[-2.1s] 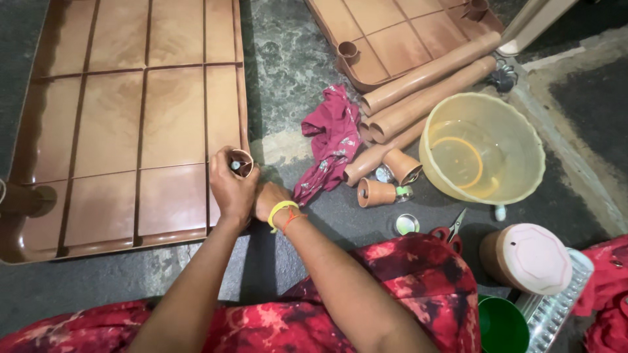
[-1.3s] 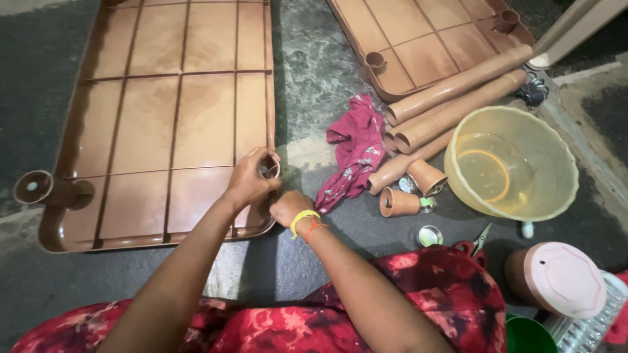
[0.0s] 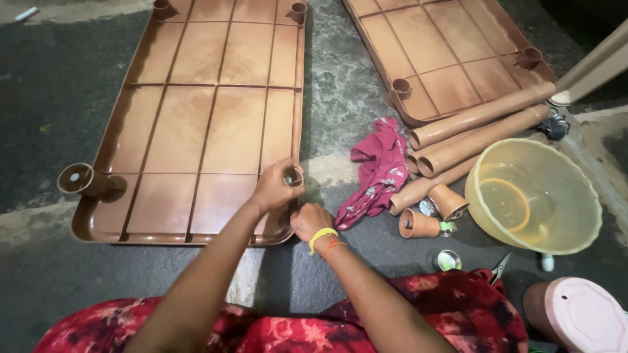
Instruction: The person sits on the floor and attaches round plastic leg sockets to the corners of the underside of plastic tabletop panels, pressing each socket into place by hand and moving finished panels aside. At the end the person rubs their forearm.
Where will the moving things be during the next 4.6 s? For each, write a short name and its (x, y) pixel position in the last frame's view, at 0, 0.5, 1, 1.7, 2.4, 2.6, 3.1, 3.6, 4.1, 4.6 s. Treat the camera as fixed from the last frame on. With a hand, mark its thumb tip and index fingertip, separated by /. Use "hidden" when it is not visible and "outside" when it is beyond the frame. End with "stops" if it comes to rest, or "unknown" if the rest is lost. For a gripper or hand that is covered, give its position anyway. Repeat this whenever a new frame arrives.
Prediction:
left hand: (303, 187)/(300, 173) (303, 169)/(294, 167) (276, 163)/(268, 149) (263, 177)/(248, 160) (262, 178)/(253, 159) stops
right hand: (294, 212)/(302, 220) (286, 215)/(293, 208) (298, 191)/(301, 211) (278, 155)/(273, 168) (274, 148)/(265, 160) (302, 144)/(293, 148) (272, 161)/(267, 175) (292, 157)/(287, 160) (279, 148)/(272, 156) (277, 161)/(270, 165)

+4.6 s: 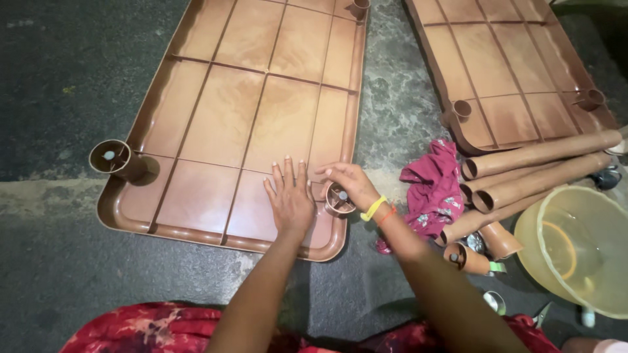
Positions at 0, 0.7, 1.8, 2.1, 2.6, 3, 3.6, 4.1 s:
left hand: (308, 184)/(301, 161) (309, 192)/(300, 167) (297, 257)/(291, 238) (300, 262)/(292, 243) (373, 206)/(340, 176) (348, 215)/(355, 192) (348, 212)/(348, 194) (462, 260)/(433, 210)
right hand: (329, 171)/(318, 173) (355, 215)/(345, 209) unknown

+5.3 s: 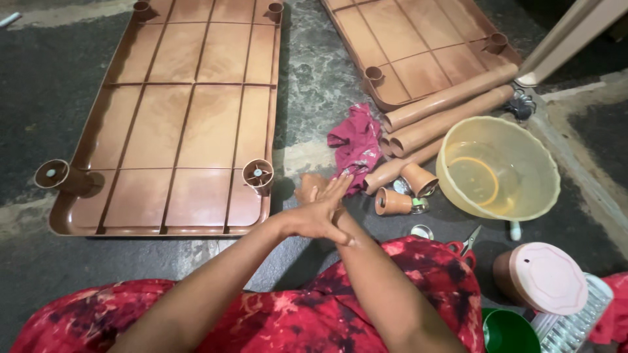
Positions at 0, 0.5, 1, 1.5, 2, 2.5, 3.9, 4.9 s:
left hand: (346, 242)/(348, 174) (345, 235)/(350, 178) (351, 249)/(351, 182) (365, 253)/(350, 181) (318, 182)/(299, 146) (271, 174)/(264, 163) (264, 181)/(261, 161) (328, 239)/(299, 169)
right hand: (297, 190)/(304, 173) (298, 190)/(305, 176) (299, 192)/(305, 187) (296, 193)/(303, 185) (287, 187)/(293, 178) (260, 201)/(267, 199) (256, 205)/(267, 207) (290, 179)/(285, 172)

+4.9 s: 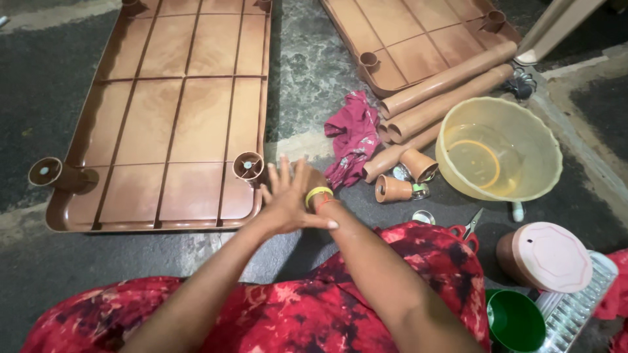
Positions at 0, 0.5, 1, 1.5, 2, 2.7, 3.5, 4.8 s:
left hand: (329, 228)/(297, 160) (340, 241)/(312, 178) (346, 245)/(320, 186) (344, 235)/(315, 176) (345, 239)/(321, 189) (346, 235)/(318, 176) (429, 257)/(407, 201) (224, 169)/(207, 155)
right hand: (289, 171)/(284, 165) (313, 167)/(301, 164) (308, 168)/(299, 164) (302, 172)/(296, 168) (296, 179)/(294, 172) (290, 187)/(292, 178) (289, 181)/(293, 172) (237, 134)/(223, 140)

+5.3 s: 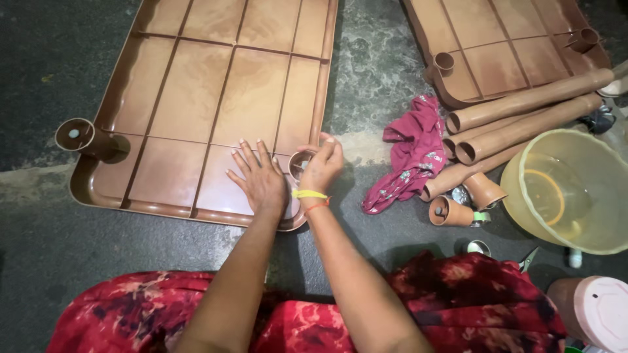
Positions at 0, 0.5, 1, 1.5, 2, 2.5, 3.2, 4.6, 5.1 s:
brown plastic tabletop panel: (234, 46) (234, 46) (234, 46) (234, 46) (234, 46) (241, 41) (235, 19) (209, 42) (204, 56)
round brown plastic leg socket: (303, 167) (303, 166) (297, 166) (300, 164) (310, 169) (317, 172) (220, 174) outside outside
left hand: (274, 160)/(259, 141) (275, 159)/(259, 139) (275, 156)/(257, 138) (278, 155)/(261, 138) (282, 174)/(272, 147) (319, 188)/(306, 154) (232, 206)/(230, 159) (247, 151)/(252, 131) (262, 149)/(251, 135)
right hand: (332, 141)/(321, 136) (288, 137)/(281, 144) (292, 138)/(291, 138) (326, 138)/(320, 130) (333, 132)/(342, 126) (328, 110)/(335, 121) (314, 105)/(303, 118) (323, 106)/(325, 75) (320, 115)/(326, 111)

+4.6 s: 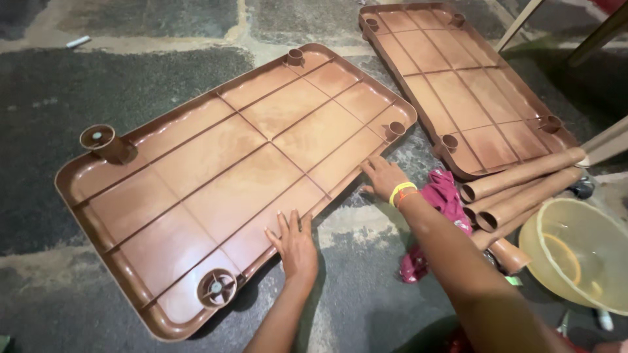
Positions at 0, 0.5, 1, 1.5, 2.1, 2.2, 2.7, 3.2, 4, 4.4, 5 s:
brown plastic tabletop panel: (270, 141) (267, 154) (270, 185) (271, 192) stops
round brown plastic leg socket: (494, 286) (494, 286) (494, 286) (495, 281) (432, 242) (428, 245) (424, 246) (421, 250) (420, 243) (422, 242) (408, 246)
left hand: (304, 232)/(307, 213) (321, 232)/(309, 218) (341, 262)/(334, 250) (362, 264)/(347, 266) (417, 277)/(396, 236) (417, 272)/(401, 235) (421, 265)/(410, 246) (436, 258)/(412, 227) (436, 240)/(419, 235) (436, 239)/(418, 229) (413, 281)/(388, 214)
right hand: (361, 189)/(362, 164) (357, 195)/(361, 192) (347, 262)/(353, 256) (481, 275)/(481, 269) (431, 239)/(424, 221) (424, 240)/(419, 225) (420, 243)/(428, 234) (425, 244)/(416, 235) (419, 255)/(415, 230) (415, 250)/(413, 228) (437, 224)/(429, 211)

